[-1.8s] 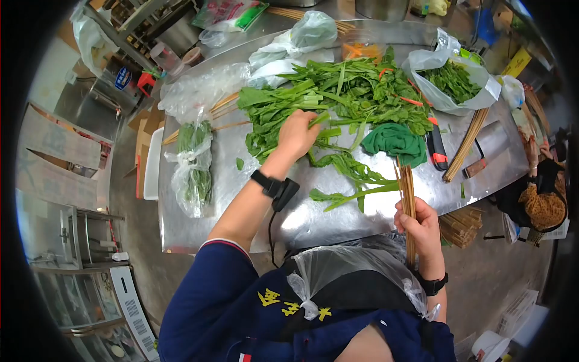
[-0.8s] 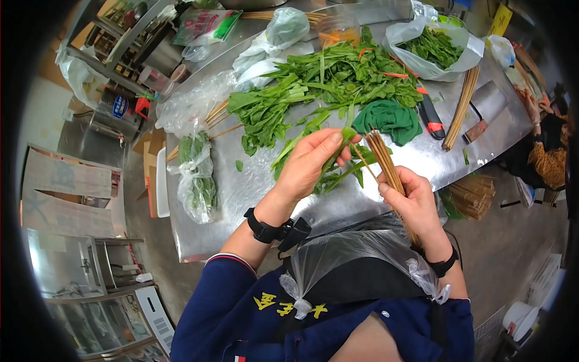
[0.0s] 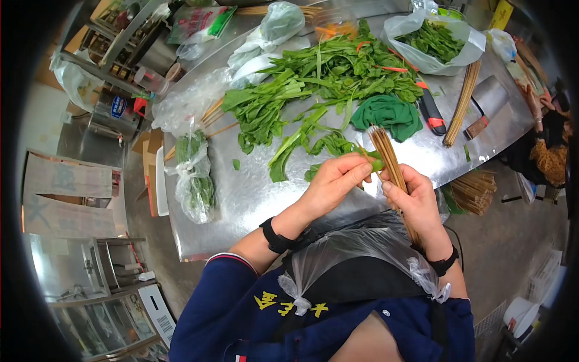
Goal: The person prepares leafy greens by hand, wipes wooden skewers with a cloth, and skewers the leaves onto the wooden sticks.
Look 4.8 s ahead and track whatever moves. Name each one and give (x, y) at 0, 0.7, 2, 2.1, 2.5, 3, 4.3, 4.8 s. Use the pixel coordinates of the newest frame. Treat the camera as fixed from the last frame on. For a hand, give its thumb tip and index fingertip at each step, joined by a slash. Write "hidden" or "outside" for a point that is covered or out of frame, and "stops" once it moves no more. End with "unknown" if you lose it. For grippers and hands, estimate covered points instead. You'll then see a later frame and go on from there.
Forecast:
bundle of wooden skewers: (395, 178) (413, 172) (411, 172) (408, 171) (402, 174) (399, 173) (396, 169) (415, 168)
long green leaf: hidden hidden (298, 130) (300, 131) (327, 156) (327, 154) (364, 168) (359, 152)
left hand: (368, 165)/(376, 167) (321, 108)/(316, 106) (291, 89)/(310, 76) (295, 90)/(317, 80) (333, 114)/(357, 114) (335, 122)/(354, 119) (367, 172)/(374, 166) (366, 155)/(366, 149)
right hand: (384, 185)/(381, 175) (413, 179)/(400, 168) (395, 188)/(397, 178) (393, 187)/(394, 177) (388, 187)/(385, 176) (386, 187)/(383, 176) (384, 183)/(380, 170) (414, 179)/(397, 161)

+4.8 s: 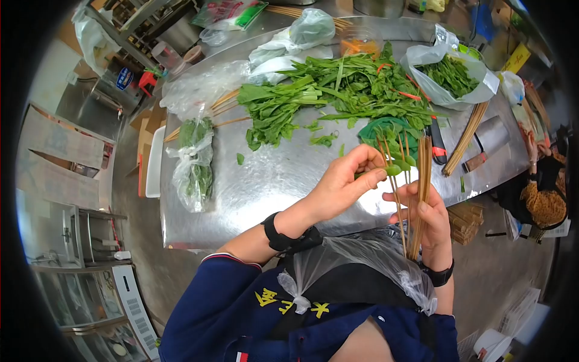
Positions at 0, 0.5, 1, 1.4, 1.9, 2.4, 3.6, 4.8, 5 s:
bundle of wooden skewers: (422, 190) (438, 187) (445, 183) (422, 187) (417, 193) stops
long green leaf: (375, 168) (391, 157) hidden hidden hidden hidden hidden hidden hidden
long green leaf: hidden hidden (300, 95) (248, 50) (363, 166) (357, 167) (362, 170) (355, 173) (361, 169)
left hand: (382, 172)/(381, 166) (315, 133)/(320, 120) (303, 75)/(300, 73) (216, 26)/(226, 22) (360, 127)/(387, 136) (359, 135)/(381, 142) (367, 145)/(387, 152) (380, 171)/(383, 172) (385, 160)/(383, 156)
right hand: (420, 200)/(407, 182) (439, 193)/(426, 178) (441, 195)/(430, 180) (416, 196)/(411, 180) (404, 205)/(404, 194) (401, 205)/(400, 194) (397, 212)/(402, 201) (412, 209)/(404, 185) (415, 208)/(402, 188)

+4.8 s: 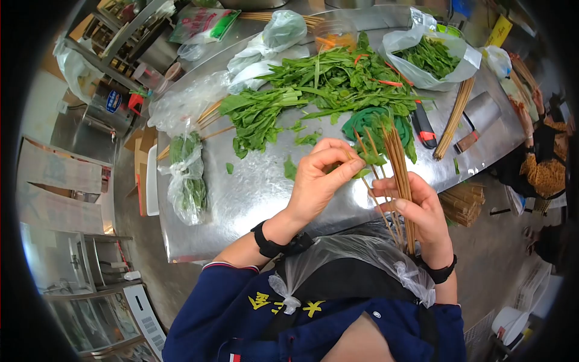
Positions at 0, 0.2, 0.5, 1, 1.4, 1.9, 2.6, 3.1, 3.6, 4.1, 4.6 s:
bundle of wooden skewers: (403, 184) (401, 185) (417, 183) (413, 182) (392, 186) (388, 190) (387, 192) (387, 193) (383, 188) (400, 189) (448, 181)
long green leaf: (333, 169) (339, 165) (353, 161) (351, 157) hidden hidden hidden hidden hidden hidden hidden
long green leaf: hidden hidden hidden (251, 111) (315, 174) (321, 178) (317, 187) (322, 197) (312, 190) (334, 184) (389, 154)
left hand: (358, 164)/(362, 165) (362, 153)/(361, 148) (297, 91)/(294, 89) (271, 75)/(269, 65) (313, 135)/(334, 129) (328, 143)/(350, 136) (331, 154)/(346, 144) (342, 171)/(351, 159) (352, 186)/(360, 179) (349, 163)/(356, 160) (288, 97)/(289, 94)
right hand: (396, 199)/(386, 175) (400, 198)/(385, 179) (416, 191)/(403, 175) (412, 190)/(398, 176) (380, 202)/(379, 190) (378, 208)/(377, 198) (376, 209)/(374, 199) (377, 211)/(373, 198) (370, 207)/(366, 194) (403, 205)/(383, 186) (451, 191)/(436, 170)

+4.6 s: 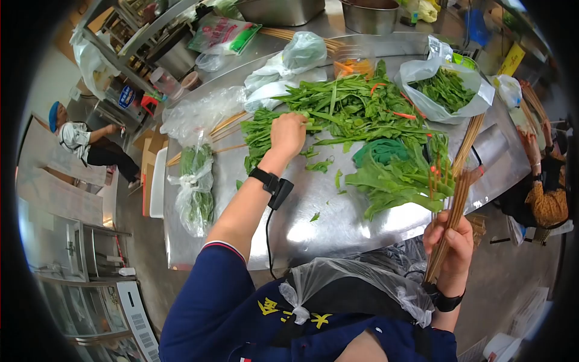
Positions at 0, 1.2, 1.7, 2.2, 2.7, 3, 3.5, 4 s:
bundle of wooden skewers: (450, 224) (400, 227) (396, 229) (396, 227) (396, 232) (395, 229) (395, 227) (407, 223)
long green leaf: (303, 129) (338, 209) (340, 203) (343, 197) (350, 206) (342, 214) stops
left hand: (304, 123)/(304, 120) (340, 184)/(356, 178) (342, 172)/(364, 175) (354, 191)/(367, 184) (355, 201)/(369, 199) (362, 215)/(375, 212) (364, 219)/(376, 213) (364, 207)/(377, 199)
right hand: (451, 234)/(440, 213) (389, 242)/(389, 230) (386, 245)/(384, 233) (387, 243)/(386, 231) (385, 248)/(384, 234) (383, 246)/(381, 232) (382, 245)/(381, 230) (402, 236)/(395, 217)

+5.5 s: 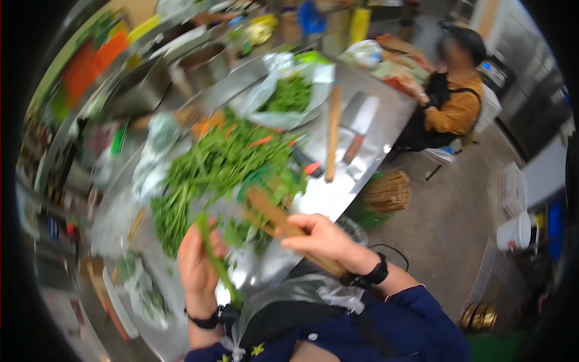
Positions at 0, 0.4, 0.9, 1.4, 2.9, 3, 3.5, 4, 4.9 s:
bundle of wooden skewers: (291, 230) (280, 235) (274, 240) (273, 241) (290, 244) (293, 247) (289, 223) (306, 207) (272, 227)
long green leaf: (216, 260) (218, 257) (214, 255) (223, 252) (251, 241) (256, 240) (243, 231) (252, 199) hidden
long green leaf: hidden hidden hidden hidden hidden hidden hidden (171, 223) (203, 241)
left hand: (192, 228)/(207, 216) (203, 230)/(219, 219) (204, 232)/(213, 219) (219, 243)/(225, 235) (243, 216)/(256, 197) (244, 213)/(256, 198) (204, 199)/(220, 179) (181, 193)/(176, 192) (198, 229)/(189, 200)
right hand: (284, 243)/(277, 233) (278, 253)/(272, 243) (272, 258)/(268, 248) (272, 261)/(268, 249) (299, 260)/(277, 250) (307, 264)/(282, 253) (300, 245)/(290, 241) (310, 224)/(300, 221) (277, 249)/(273, 240)

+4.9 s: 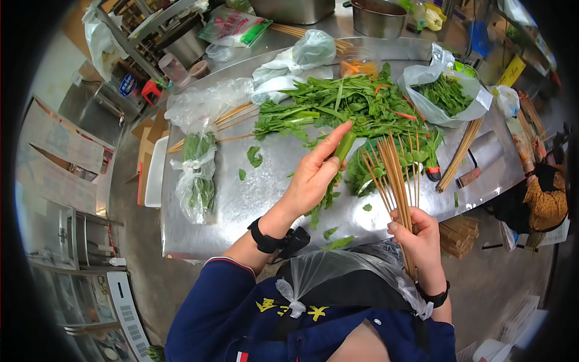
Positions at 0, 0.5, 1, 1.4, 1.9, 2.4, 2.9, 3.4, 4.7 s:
long green leaf: (333, 172) (335, 173) (338, 171) (324, 175) (343, 190) (342, 191) (338, 195) (350, 196) (353, 192)
left hand: (337, 158)/(345, 124) (341, 147)/(360, 147) (347, 149)/(361, 143) (353, 165)/(359, 152) (371, 190)/(377, 180) (369, 191)/(376, 180) (362, 192)/(371, 187) (351, 181)/(368, 176) (359, 179)/(364, 179)

